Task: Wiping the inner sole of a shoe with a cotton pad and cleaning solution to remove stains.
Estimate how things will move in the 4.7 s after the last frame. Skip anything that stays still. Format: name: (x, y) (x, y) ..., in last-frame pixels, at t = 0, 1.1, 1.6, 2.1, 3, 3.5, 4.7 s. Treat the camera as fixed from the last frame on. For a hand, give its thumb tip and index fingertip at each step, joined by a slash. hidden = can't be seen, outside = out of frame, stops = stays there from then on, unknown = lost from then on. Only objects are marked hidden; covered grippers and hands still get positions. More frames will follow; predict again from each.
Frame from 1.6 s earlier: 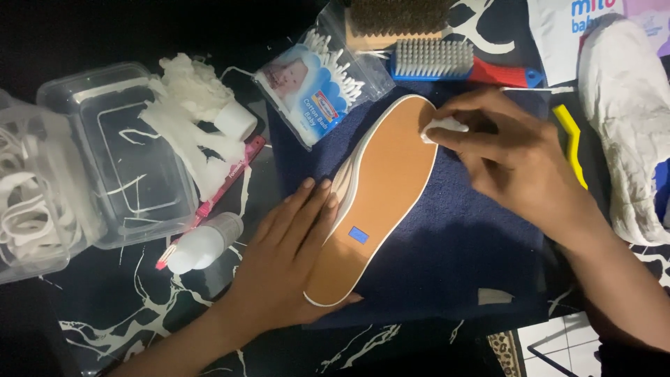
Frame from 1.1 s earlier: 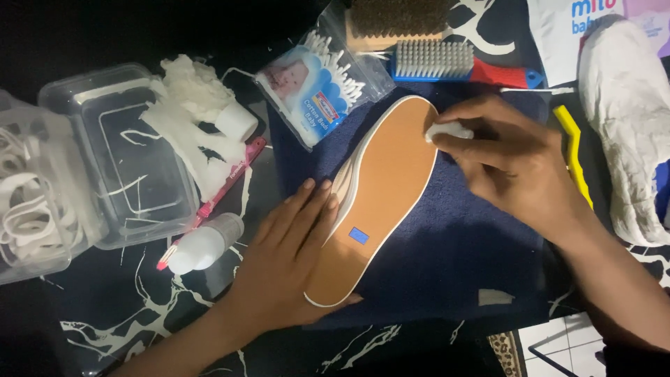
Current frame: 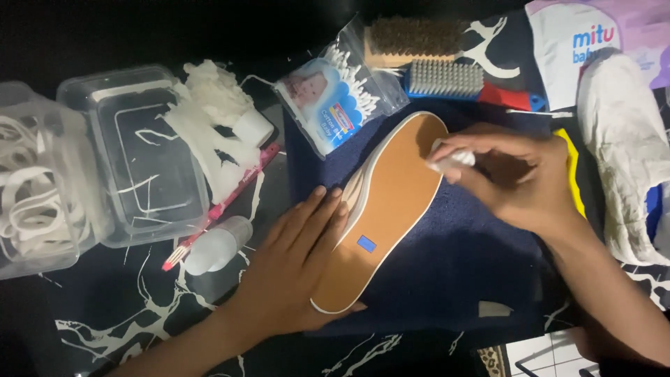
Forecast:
small white cotton pad: (450, 158) (434, 150) (438, 145) (392, 240) (412, 232) (376, 263) (376, 263)
right hand: (442, 174)/(443, 144) (448, 159)/(441, 153) (452, 157)/(437, 144) (424, 242)/(394, 233) (423, 238)/(406, 243) (388, 282)/(389, 278) (390, 277)/(388, 274)

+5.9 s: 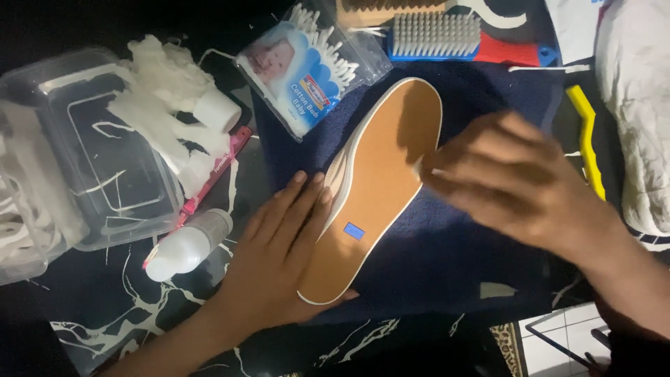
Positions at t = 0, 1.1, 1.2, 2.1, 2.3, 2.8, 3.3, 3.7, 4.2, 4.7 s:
small white cotton pad: (420, 168) (360, 255) (359, 257) (421, 161) (414, 178) (366, 253) (383, 229) (381, 229) (378, 242) (366, 257)
right hand: (427, 187)/(421, 185) (370, 274)/(364, 268) (371, 275)/(362, 267) (438, 161)/(428, 156) (432, 185)/(417, 183) (378, 267)/(369, 264) (394, 240)/(387, 242) (394, 241)/(385, 243) (381, 255)/(371, 251) (376, 262)/(367, 255)

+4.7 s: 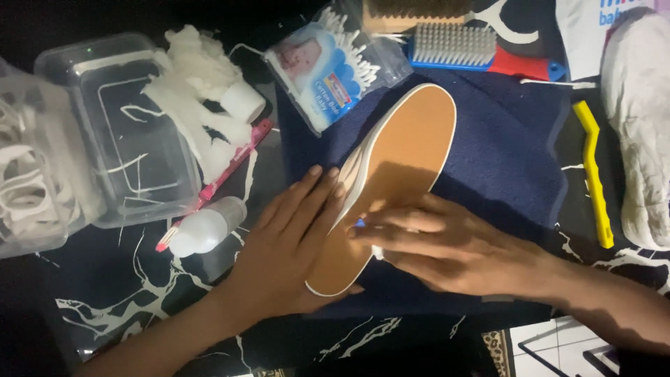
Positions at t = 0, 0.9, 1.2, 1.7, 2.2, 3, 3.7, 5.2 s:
small white cotton pad: (377, 250) (431, 168) (364, 258) (492, 114) (371, 237) (435, 143) (405, 199) (376, 235)
right hand: (386, 255)/(378, 248) (452, 173)/(430, 175) (375, 280)/(370, 266) (503, 115)/(506, 126) (391, 261)/(394, 247) (450, 154)/(439, 145) (432, 217)/(412, 198) (392, 249)/(369, 229)

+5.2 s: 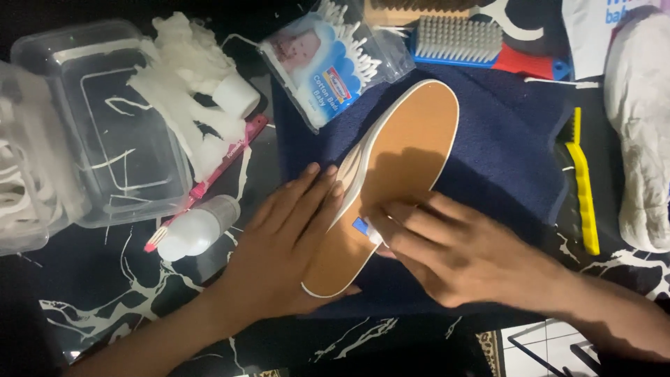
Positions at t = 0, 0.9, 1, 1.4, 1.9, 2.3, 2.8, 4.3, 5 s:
small white cotton pad: (375, 236) (362, 255) (367, 253) (383, 250) (399, 223) (409, 212) (383, 227) (405, 199) (376, 241)
right hand: (391, 250)/(368, 230) (373, 276)/(367, 263) (378, 270)/(376, 260) (394, 241)/(375, 244) (402, 227)/(389, 224) (421, 213)/(404, 217) (397, 244)/(376, 235) (428, 207)/(410, 200) (390, 249)/(376, 242)

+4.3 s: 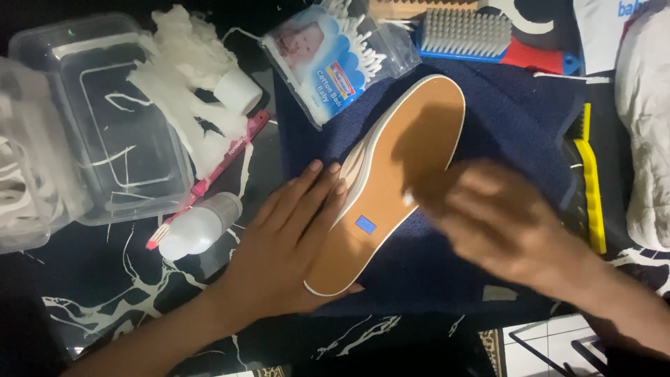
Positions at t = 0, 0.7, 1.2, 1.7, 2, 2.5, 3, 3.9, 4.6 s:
small white cotton pad: (408, 197) (378, 239) (363, 261) (425, 183) (464, 133) (478, 113) (471, 135) (444, 180) (408, 223)
right hand: (432, 204)/(413, 198) (393, 247)/(378, 240) (370, 268)/(360, 260) (454, 188)/(429, 193) (481, 131)/(467, 131) (476, 117)/(474, 105) (466, 139)/(467, 129) (454, 192)/(448, 181) (406, 228)/(411, 228)

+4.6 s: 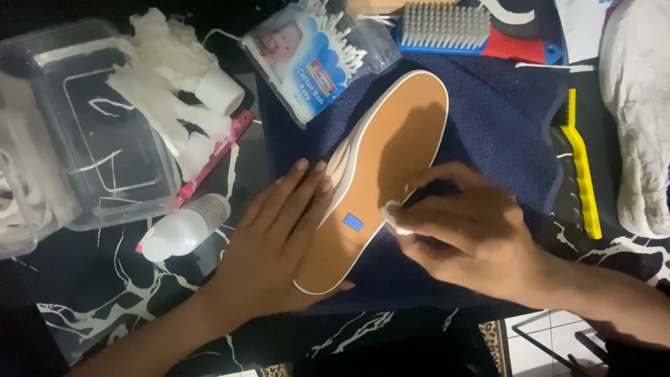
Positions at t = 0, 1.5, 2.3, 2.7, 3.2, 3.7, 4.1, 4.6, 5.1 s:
small white cotton pad: (395, 217) (452, 108) (454, 123) (456, 153) (426, 198) (382, 238) (363, 249) (459, 136) (456, 89)
right hand: (393, 222)/(397, 222) (469, 115)/(474, 112) (471, 137)/(462, 134) (471, 165)/(461, 167) (435, 215)/(427, 215) (384, 240)/(391, 250) (366, 257)/(367, 266) (463, 142)/(474, 117) (463, 97)/(460, 103)

